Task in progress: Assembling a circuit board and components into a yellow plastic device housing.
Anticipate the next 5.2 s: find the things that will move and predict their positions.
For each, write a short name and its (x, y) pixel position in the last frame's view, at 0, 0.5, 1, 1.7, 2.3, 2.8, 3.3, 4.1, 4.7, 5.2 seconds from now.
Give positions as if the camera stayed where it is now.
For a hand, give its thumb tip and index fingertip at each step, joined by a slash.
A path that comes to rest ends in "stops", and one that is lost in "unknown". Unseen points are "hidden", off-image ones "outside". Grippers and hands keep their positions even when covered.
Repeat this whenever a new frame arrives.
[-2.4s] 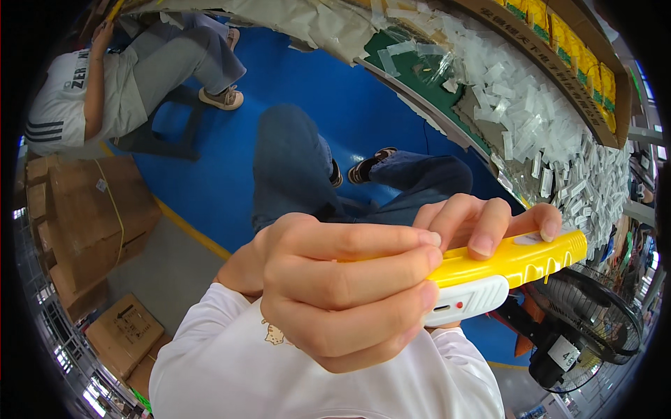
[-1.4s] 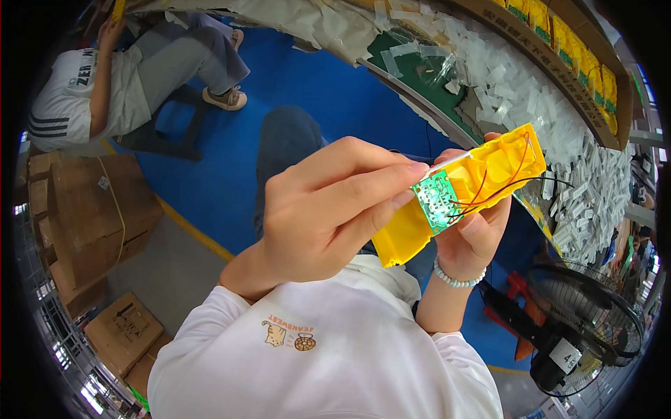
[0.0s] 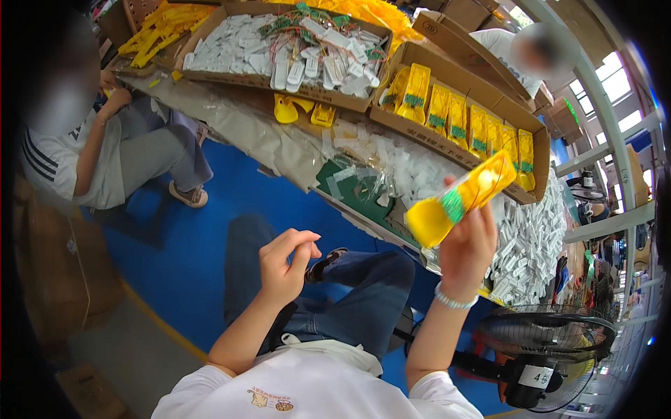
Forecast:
yellow plastic housing with circuit board: (462, 197) (445, 100) hidden hidden hidden hidden hidden hidden (439, 103) (439, 103)
yellow plastic housing: hidden hidden hidden hidden hidden hidden hidden (312, 19) (303, 293) (371, 229)
small white plastic side panel: hidden hidden hidden hidden hidden hidden hidden hidden (383, 265) (401, 255)
left hand: (306, 243)/(317, 242) (301, 249)/(306, 250) (311, 256)/(315, 256) (314, 260)/(319, 259) (324, 261)/(329, 259) (324, 261)/(329, 260) (324, 263)/(329, 260) (257, 230)/(241, 197) (312, 306)/(314, 288) (392, 261)/(377, 224)
right hand: (474, 208)/(472, 175) (465, 98)/(463, 102) (310, 18)/(324, 25) (247, 15)/(245, 8) (253, 28)/(263, 23) (255, 14)/(256, 9) (312, 17)/(327, 20) outside/(385, 7) (373, 276)/(380, 257) (411, 241)/(416, 238)

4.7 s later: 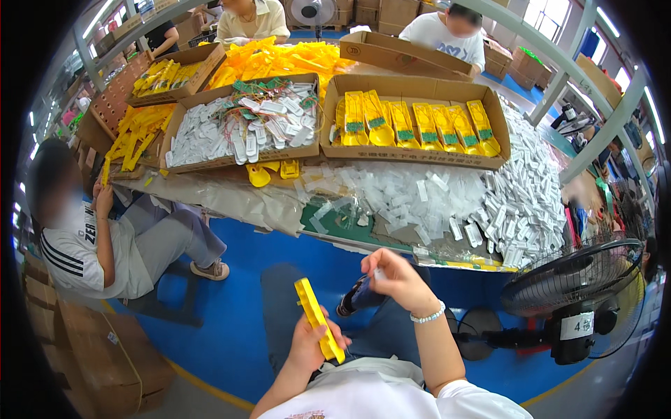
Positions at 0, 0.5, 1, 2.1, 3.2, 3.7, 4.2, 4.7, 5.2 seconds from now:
yellow plastic housing: (318, 319) (349, 248) (334, 254) (329, 255) (333, 262) (339, 246) (312, 260) (273, 270) (259, 266)
small white plastic side panel: (376, 275) (381, 261) (368, 272) (350, 276) (342, 285) (347, 275) (312, 273) (272, 285) (257, 280)
green circuit board with wires: hidden hidden hidden hidden hidden hidden hidden (318, 97) (312, 85)
left hand: (327, 329)/(327, 314) (377, 269)/(353, 243) (361, 270)/(344, 243) (312, 250)/(334, 246) (319, 259)/(326, 236) (335, 257)/(333, 235) (319, 262)/(310, 247) (290, 277)/(275, 258) (272, 271)/(260, 250)
right hand: (371, 287)/(371, 270) (387, 247)/(388, 243) (370, 258)/(363, 253) (354, 282)/(352, 269) (346, 287)/(345, 285) (346, 282)/(347, 282) (324, 280)/(323, 279) (319, 88)/(321, 80) (321, 83)/(319, 75)

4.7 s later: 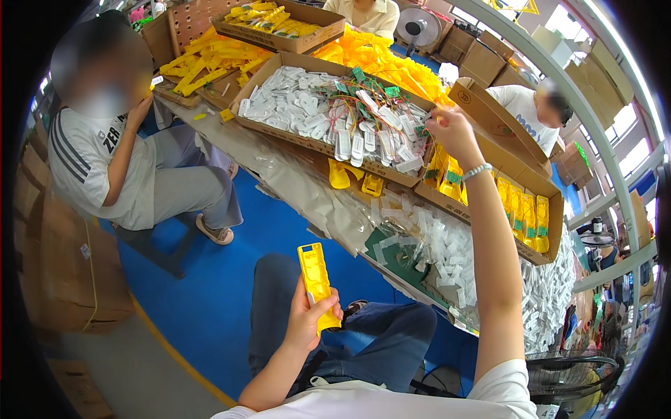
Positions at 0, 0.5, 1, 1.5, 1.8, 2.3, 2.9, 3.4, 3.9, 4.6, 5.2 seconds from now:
yellow plastic housing: (317, 285) (309, 278) (331, 228) (381, 227) (372, 241) (410, 262) (406, 273) (405, 273) (402, 276) (409, 283) (410, 287)
small white plastic side panel: (310, 300) (301, 292) (331, 274) (385, 294) (380, 304) (387, 300) (381, 306) (382, 310) (380, 312) (388, 322) (387, 320)
green circuit board with wires: (424, 130) (432, 119) (496, 144) (452, 285) (444, 290) (425, 313) (401, 315) (400, 317) (399, 319) (404, 326) (404, 326)
left hand: (335, 299)/(322, 272) (324, 290)/(314, 261) (386, 262)/(353, 218) (446, 281)/(409, 215) (437, 290)/(395, 220) (375, 247)/(422, 243) (377, 266)/(413, 260) (364, 266)/(416, 258) (363, 273)/(404, 258) (387, 287)/(408, 264) (380, 282)/(413, 277)
right hand: (431, 123)/(433, 116) (442, 123)/(442, 114) (514, 155)/(510, 142) (466, 282)/(464, 271) (459, 290)/(458, 280) (446, 313)/(446, 306) (419, 313)/(421, 307) (421, 314)/(422, 310) (418, 314)/(421, 312) (422, 322)/(424, 314) (424, 321)/(425, 308)

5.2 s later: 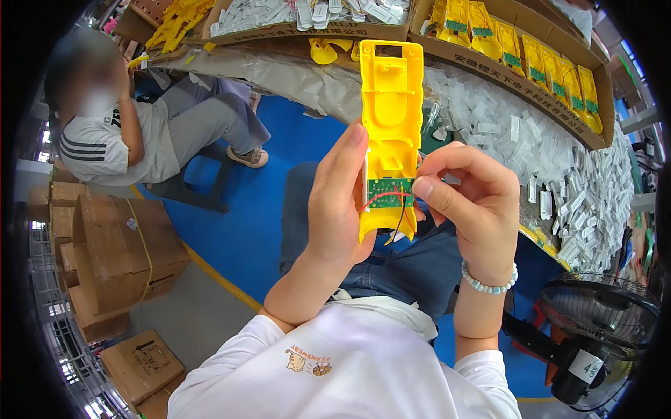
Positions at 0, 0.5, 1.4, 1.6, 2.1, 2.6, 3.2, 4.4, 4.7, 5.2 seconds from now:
yellow plastic housing: (391, 136) (390, 142) (405, 159) (409, 162) (405, 159) (379, 121) (368, 120) (394, 216) (398, 223) (403, 221)
small white plastic side panel: (365, 185) (359, 194) (373, 210) (380, 208) (376, 192) (367, 156) (356, 166) (378, 246) (368, 253) hidden
green circuit board with wires: (390, 193) (385, 202) (395, 214) (401, 213) (400, 200) (383, 162) (375, 165) (385, 252) (383, 262) (381, 264)
left hand: (339, 129)/(397, 125) (339, 134)/(400, 128) (359, 144)/(417, 146) (370, 145)/(424, 151) (366, 134)/(425, 153) (352, 110)/(393, 111) (342, 118)/(377, 110) (376, 207)/(405, 190) (370, 210)/(414, 206) (375, 227)/(401, 214)
right hand: (419, 186)/(420, 166) (413, 197)/(419, 152) (426, 202)/(450, 194) (430, 199)/(471, 200) (443, 232)/(440, 183) (401, 223)/(403, 200) (377, 234)/(373, 236) (429, 170)/(418, 145) (422, 175)/(417, 149) (406, 213)/(398, 187)

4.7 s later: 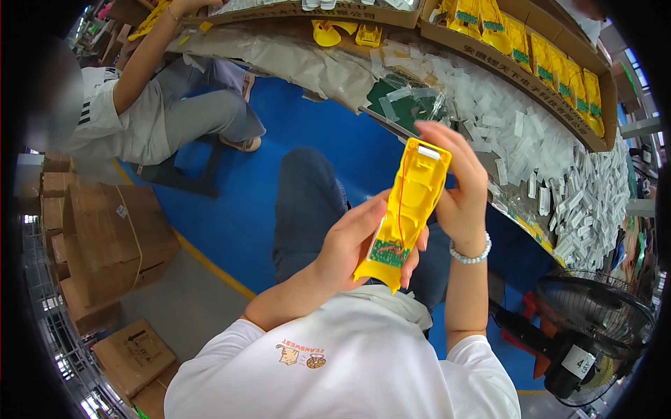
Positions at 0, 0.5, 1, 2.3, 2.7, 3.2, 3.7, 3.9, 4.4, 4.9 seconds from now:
yellow plastic housing: (406, 213) (410, 210) (417, 213) (486, 53) (502, 65) (562, 39) (513, 34) stops
green circuit board with wires: (389, 252) (385, 254) (385, 252) (431, 84) (450, 85) (543, 41) (517, 45) stops
left hand: (376, 198)/(421, 195) (381, 216)/(406, 203) (383, 233)/(389, 177) (451, 120)/(438, 115) (463, 135)/(455, 127) (447, 200)/(455, 193) (382, 200)/(383, 200) (385, 201)/(386, 201) (391, 199)/(395, 195) (384, 192)/(389, 188)
right hand: (429, 163)/(426, 136) (412, 202)/(404, 175) (420, 242)/(422, 193) (487, 71)/(515, 52) (503, 80)/(523, 61) (581, 51)/(585, 46) (523, 28)/(529, 36) outside/(522, 0) outside outside

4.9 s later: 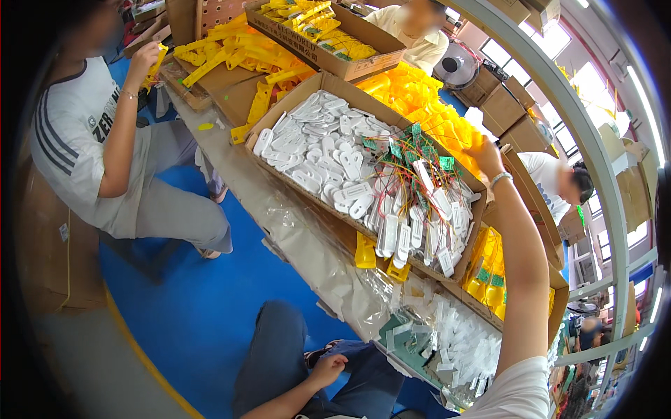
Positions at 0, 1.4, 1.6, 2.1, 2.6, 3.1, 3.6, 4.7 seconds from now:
yellow plastic housing: (464, 145) (256, 352) (258, 359) (363, 387) (390, 395) (402, 392) (392, 365) (307, 359)
small white plastic side panel: hidden (361, 141) (345, 283) (384, 402) (397, 412) (394, 408) (387, 390) hidden
left hand: (343, 365)/(347, 361) (244, 359)/(273, 330) (233, 354)/(283, 338) (358, 386)/(378, 369) (384, 389)/(408, 381) (398, 390)/(410, 382) (385, 376)/(386, 365) (316, 366)/(318, 351)
right hand: (465, 149)/(477, 143) (354, 155)/(354, 135) (357, 299)/(352, 276) (384, 408)/(385, 401) (402, 414)/(400, 406) (399, 410)/(396, 405) (391, 400)/(391, 398) (446, 167)/(451, 153)

